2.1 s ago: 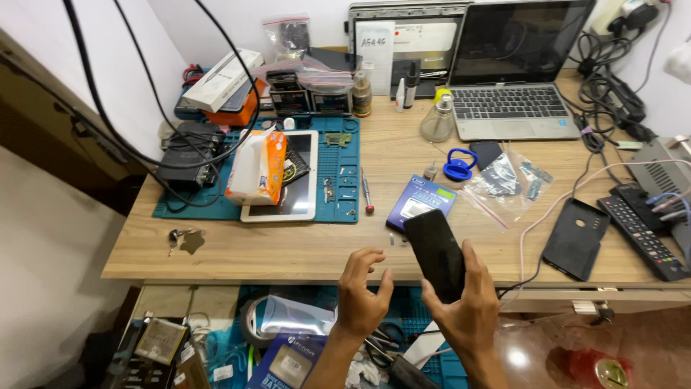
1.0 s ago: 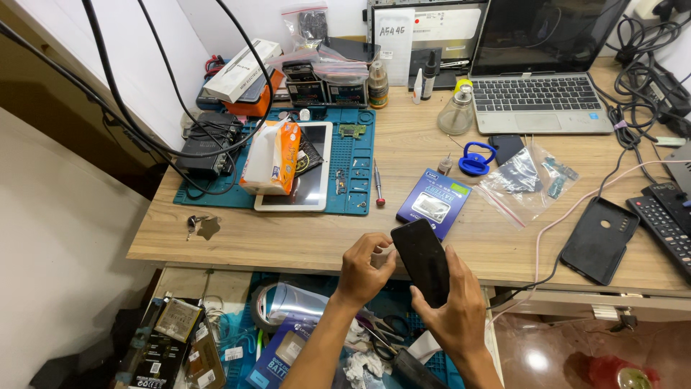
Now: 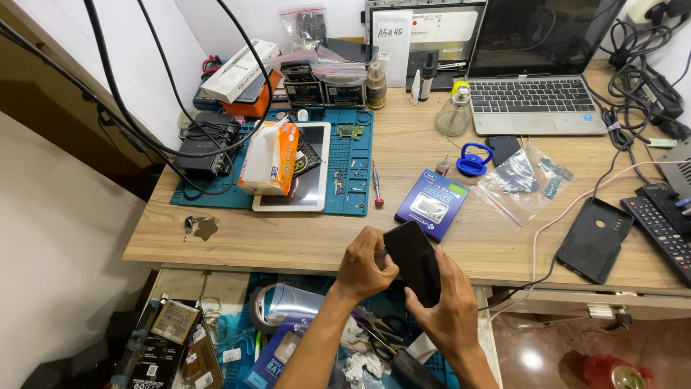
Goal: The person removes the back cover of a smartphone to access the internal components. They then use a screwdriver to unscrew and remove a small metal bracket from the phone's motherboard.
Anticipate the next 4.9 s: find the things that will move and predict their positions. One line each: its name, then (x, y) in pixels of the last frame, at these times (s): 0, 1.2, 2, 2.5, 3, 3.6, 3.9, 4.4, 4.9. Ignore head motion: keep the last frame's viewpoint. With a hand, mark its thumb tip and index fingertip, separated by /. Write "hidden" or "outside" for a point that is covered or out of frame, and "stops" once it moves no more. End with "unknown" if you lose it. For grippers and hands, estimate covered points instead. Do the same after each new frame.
black smartphone: (415, 261) (424, 259) (424, 256) (424, 255) (422, 257) (435, 255) (434, 255) (436, 255) (414, 260)
small SIM card tray: hidden hidden hidden (393, 239) (391, 243) (364, 244) (347, 243) stops
left hand: (385, 259)/(378, 252) (394, 246)/(395, 239) (400, 237)/(403, 243) (393, 238)/(395, 245) (388, 240)/(390, 247) (358, 243)/(357, 250) (338, 240)/(338, 246) (332, 244)/(335, 254) (406, 271)/(407, 243)
right hand: (411, 290)/(440, 249) (417, 284)/(452, 248) (417, 280)/(451, 247) (417, 281)/(455, 247) (415, 281)/(452, 248) (424, 279)/(467, 246) (424, 279)/(467, 246) (425, 282)/(469, 247) (417, 294)/(445, 250)

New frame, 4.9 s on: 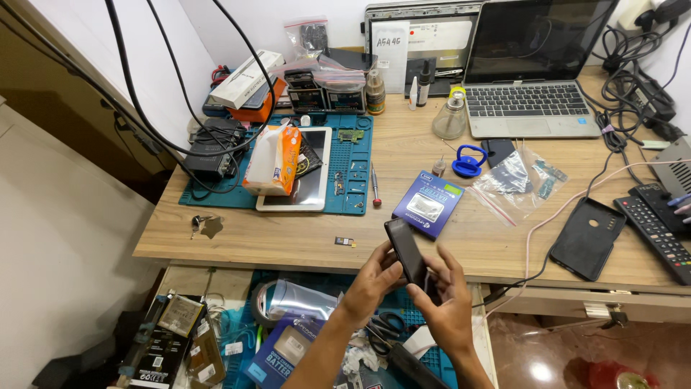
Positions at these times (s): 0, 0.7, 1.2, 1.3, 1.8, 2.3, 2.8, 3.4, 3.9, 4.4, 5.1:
black smartphone: (408, 255) (395, 287) (391, 251) (389, 250) (382, 248) (345, 245) (354, 245) (365, 246) (359, 246) stops
small thin metal pry blade: (396, 231) (396, 231) (396, 231) (396, 231) (396, 231) hidden hidden (401, 269) stops
left hand: (400, 264)/(403, 239) (399, 274)/(405, 265) (371, 258)/(391, 245) (388, 251)/(389, 239) (377, 227)/(382, 241) (336, 228)/(345, 236) (345, 228)/(353, 238) (368, 237)/(357, 231) (368, 241)/(350, 231) stops
right hand: (411, 287)/(438, 245) (428, 278)/(447, 238) (407, 284)/(418, 277) (402, 283)/(413, 278) (406, 288)/(399, 277) (376, 270)/(393, 235) (400, 268)/(393, 264) (404, 273)/(405, 268) (402, 269)/(400, 271) stops

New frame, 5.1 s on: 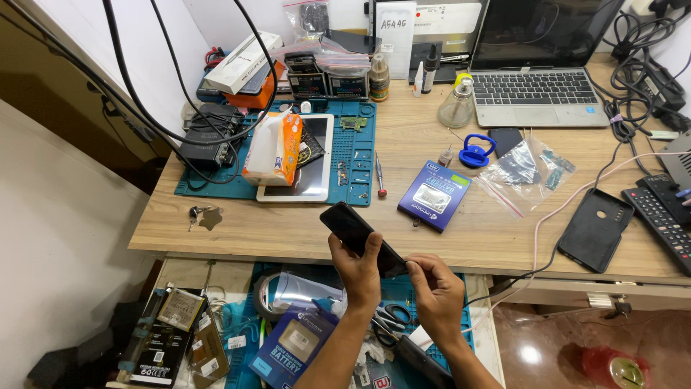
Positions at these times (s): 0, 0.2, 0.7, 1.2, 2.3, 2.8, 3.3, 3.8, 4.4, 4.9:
black smartphone: (364, 240) (363, 239) (361, 243) (362, 242) (366, 246) (367, 248) (370, 247) (370, 247) (333, 238) (337, 242)
left hand: (377, 234)/(354, 226) (377, 235)/(355, 228) (368, 238)/(351, 230) (373, 239)/(353, 232) (383, 242)/(361, 239) (385, 245)/(364, 240) (380, 242)/(366, 238) (380, 244)/(369, 240) (335, 224)/(325, 227) (337, 226)/(326, 229)
right hand: (411, 265)/(406, 262) (410, 264)/(406, 263) (402, 275)/(403, 269) (406, 270)/(405, 266) (408, 272)/(409, 268) (409, 275)/(410, 270) (408, 276)/(411, 271) (408, 275)/(411, 272) (409, 239)/(402, 233) (380, 207)/(379, 203)

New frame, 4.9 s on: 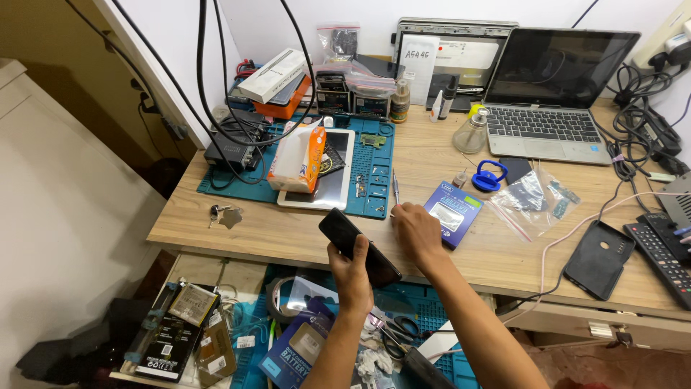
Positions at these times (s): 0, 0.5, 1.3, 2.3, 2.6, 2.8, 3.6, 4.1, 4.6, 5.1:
black smartphone: (360, 249) (385, 256) (400, 261) (395, 257) (401, 253) (409, 254) (413, 252) (414, 252) (417, 256) (421, 259)
left hand: (363, 233)/(349, 236) (380, 242)/(389, 241) (397, 245)/(410, 242) (405, 248)/(391, 239) (416, 247)/(394, 235) (425, 248)/(401, 237) (431, 247)/(405, 235) (431, 248)/(408, 238) (437, 250)/(413, 242) (442, 253)/(417, 245)
right hand: (398, 221)/(397, 217) (415, 280)/(403, 275) (420, 280)/(409, 280) (422, 277)/(415, 279) (428, 275)/(420, 274) (434, 274)/(428, 275) (436, 277)/(428, 269) (437, 275)/(431, 270) (440, 273)/(432, 266) (442, 272)/(435, 273)

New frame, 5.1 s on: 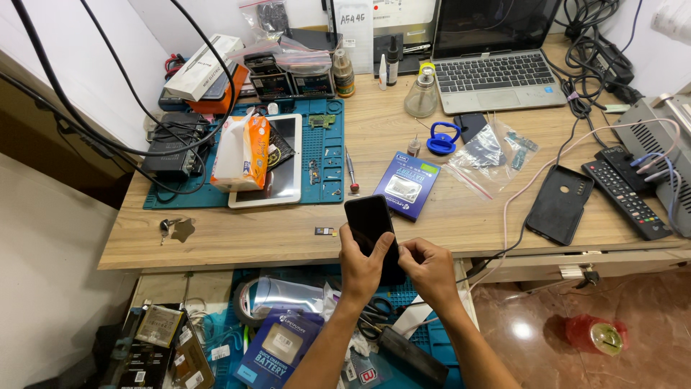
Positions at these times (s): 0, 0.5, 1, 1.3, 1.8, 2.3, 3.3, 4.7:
black smartphone: (375, 240) (377, 242) (380, 245) (382, 246) (384, 248) (386, 250) (399, 253) (406, 257)
left hand: (391, 232)/(369, 227) (395, 234)/(372, 227) (398, 237)/(374, 227) (400, 237)/(376, 227) (402, 242)/(379, 230) (405, 244)/(381, 231) (418, 249)/(395, 231) (430, 266)/(400, 234)
right hand: (400, 249)/(393, 251) (400, 247)/(392, 241) (404, 245)/(395, 239) (405, 243)/(396, 239) (407, 242)/(397, 236) (411, 239)/(401, 232) (424, 232)/(417, 222) (437, 228)/(429, 218)

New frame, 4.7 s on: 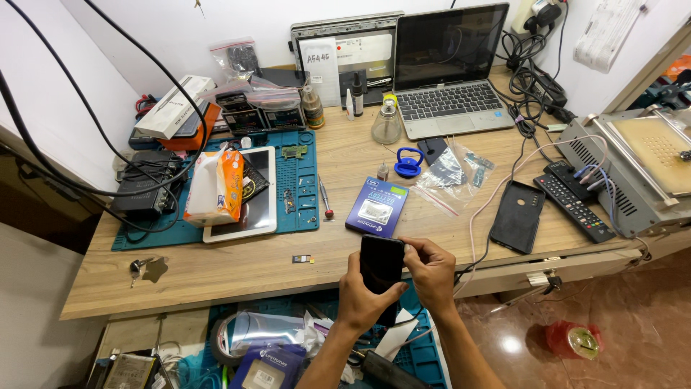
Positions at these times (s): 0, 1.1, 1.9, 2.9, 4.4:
black smartphone: (381, 278) (375, 270) (379, 274) (356, 262) (352, 240)
left hand: (405, 284)/(374, 256) (387, 292)/(365, 249) (370, 299)/(375, 253) (347, 273)/(371, 253) (364, 236)/(330, 213)
right hand: (408, 247)/(400, 238) (408, 259)/(394, 251) (401, 255)/(390, 243) (398, 263)/(389, 259) (381, 264)/(374, 260)

